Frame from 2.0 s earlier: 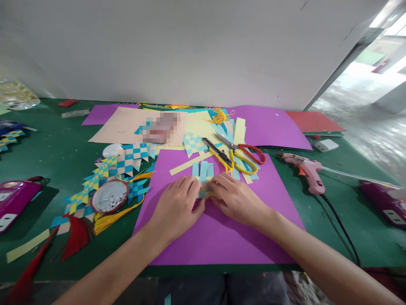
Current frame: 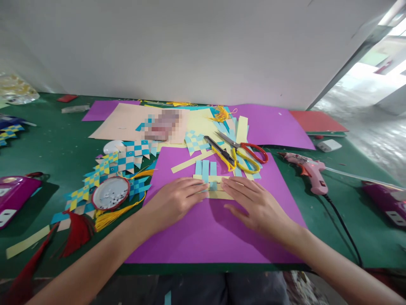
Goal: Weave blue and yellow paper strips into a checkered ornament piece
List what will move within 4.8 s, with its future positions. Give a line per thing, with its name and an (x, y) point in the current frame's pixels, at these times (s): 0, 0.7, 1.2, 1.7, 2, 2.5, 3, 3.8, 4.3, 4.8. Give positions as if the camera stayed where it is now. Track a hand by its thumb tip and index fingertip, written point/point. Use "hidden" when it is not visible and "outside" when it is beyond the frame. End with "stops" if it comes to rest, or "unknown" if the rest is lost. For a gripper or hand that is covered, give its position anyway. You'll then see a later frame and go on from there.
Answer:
left hand: (198, 197)/(210, 195) (198, 197)/(211, 194) (197, 197)/(210, 194) (205, 195)/(210, 193) (208, 215)/(210, 195) (205, 217)/(205, 198) (202, 216)/(205, 199) (193, 200)/(200, 193) (198, 197)/(210, 192) (190, 196)/(200, 194)
right hand: (228, 204)/(220, 187) (215, 197)/(210, 179) (224, 200)/(216, 186) (232, 203)/(223, 197) (232, 204)/(223, 197) (228, 208)/(218, 192) (227, 210)/(217, 193) (232, 207)/(220, 192) (234, 211)/(222, 201) (234, 212)/(221, 201)

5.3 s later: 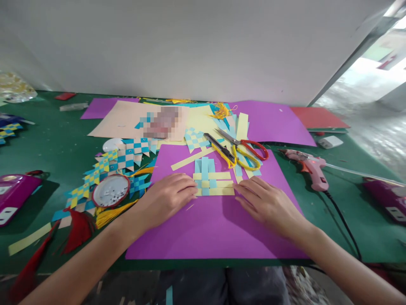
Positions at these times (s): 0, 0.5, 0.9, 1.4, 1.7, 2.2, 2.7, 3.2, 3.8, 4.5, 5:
left hand: (194, 195)/(200, 192) (218, 198)/(207, 183) (213, 195)/(203, 187) (199, 188)/(204, 183) (199, 189)/(205, 185) (197, 194)/(205, 194) (216, 198)/(216, 189) (212, 195)/(216, 189) (205, 193)/(215, 191) (207, 193)/(211, 195) (208, 194)/(212, 196)
right hand: (240, 197)/(233, 192) (239, 195)/(238, 194) (236, 205)/(231, 195) (236, 207)/(230, 196) (236, 207)/(230, 196) (236, 207)/(230, 196) (236, 207)/(230, 196) (237, 207)/(230, 196) stops

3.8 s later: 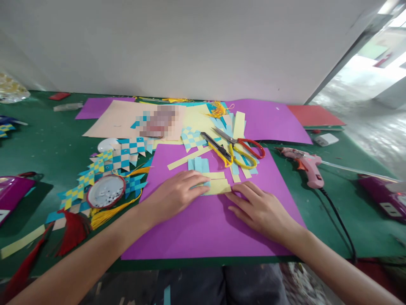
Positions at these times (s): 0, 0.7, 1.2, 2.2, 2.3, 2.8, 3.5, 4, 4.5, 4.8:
left hand: (200, 192)/(211, 190) (203, 193)/(207, 195) (204, 193)/(208, 195) (194, 198)/(201, 195) (194, 197)/(201, 194) (194, 198)/(202, 196) (188, 201)/(195, 196) (188, 200)/(194, 196) (185, 206)/(193, 200) (197, 204)/(203, 197)
right hand: (232, 206)/(227, 195) (232, 205)/(225, 194) (234, 203)/(229, 196) (215, 197)/(214, 196) (214, 194)/(215, 198) (214, 193)/(211, 196) (210, 200)/(212, 202) (210, 200)/(211, 201) (210, 204)/(208, 199) (210, 208)/(211, 203)

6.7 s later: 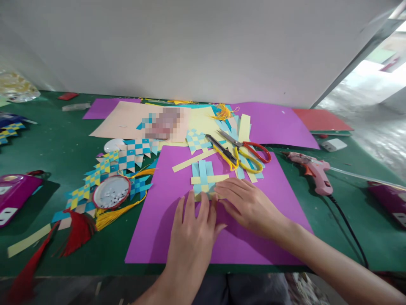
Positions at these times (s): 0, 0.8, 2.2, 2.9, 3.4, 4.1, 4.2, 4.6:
right hand: (223, 200)/(214, 195) (230, 196)/(219, 192) (224, 199)/(212, 196) (232, 187)/(226, 188) (234, 186)/(234, 188) (228, 189)/(231, 186) (228, 185)/(230, 182) (232, 185)/(230, 180)

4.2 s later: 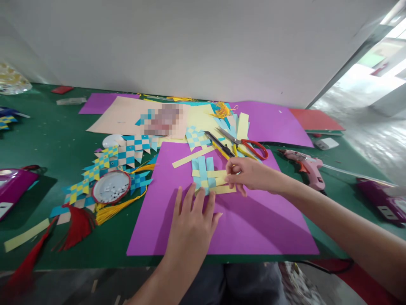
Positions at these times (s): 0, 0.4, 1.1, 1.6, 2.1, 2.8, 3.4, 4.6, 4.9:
left hand: (214, 209)/(213, 193) (215, 209)/(213, 193) (211, 210)/(212, 195) (197, 197)/(200, 192) (195, 198)/(199, 193) (194, 197)/(197, 193) (193, 201)/(197, 197) (188, 203)/(194, 197) (189, 205)/(195, 198)
right hand: (227, 180)/(229, 177) (231, 180)/(229, 175) (219, 190)/(213, 189) (216, 192)/(212, 188) (220, 192)/(212, 189) (218, 192)/(206, 185) (216, 194)/(207, 194) (204, 195)/(206, 199) (204, 195)/(204, 197)

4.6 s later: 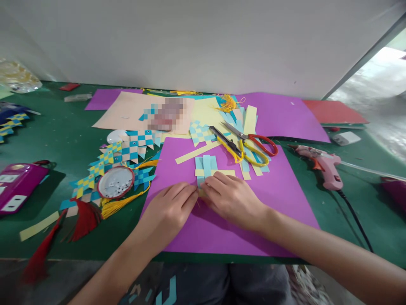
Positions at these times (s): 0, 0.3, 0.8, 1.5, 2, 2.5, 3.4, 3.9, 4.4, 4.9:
left hand: (191, 200)/(197, 194) (192, 203)/(198, 195) (192, 202)/(202, 194) (197, 202)/(208, 194) (198, 209)/(209, 195) (199, 208)/(208, 196) (202, 205)/(214, 194) (203, 193)/(210, 190) (205, 194)/(212, 193) (207, 194)/(212, 194)
right hand: (208, 192)/(209, 196) (207, 192)/(207, 194) (212, 193)/(207, 193) (222, 194)/(214, 192) (223, 194)/(215, 186) (216, 195)/(209, 188) (228, 190)/(219, 185) (229, 188)/(220, 182) (229, 191)/(221, 182) (229, 190)/(220, 186)

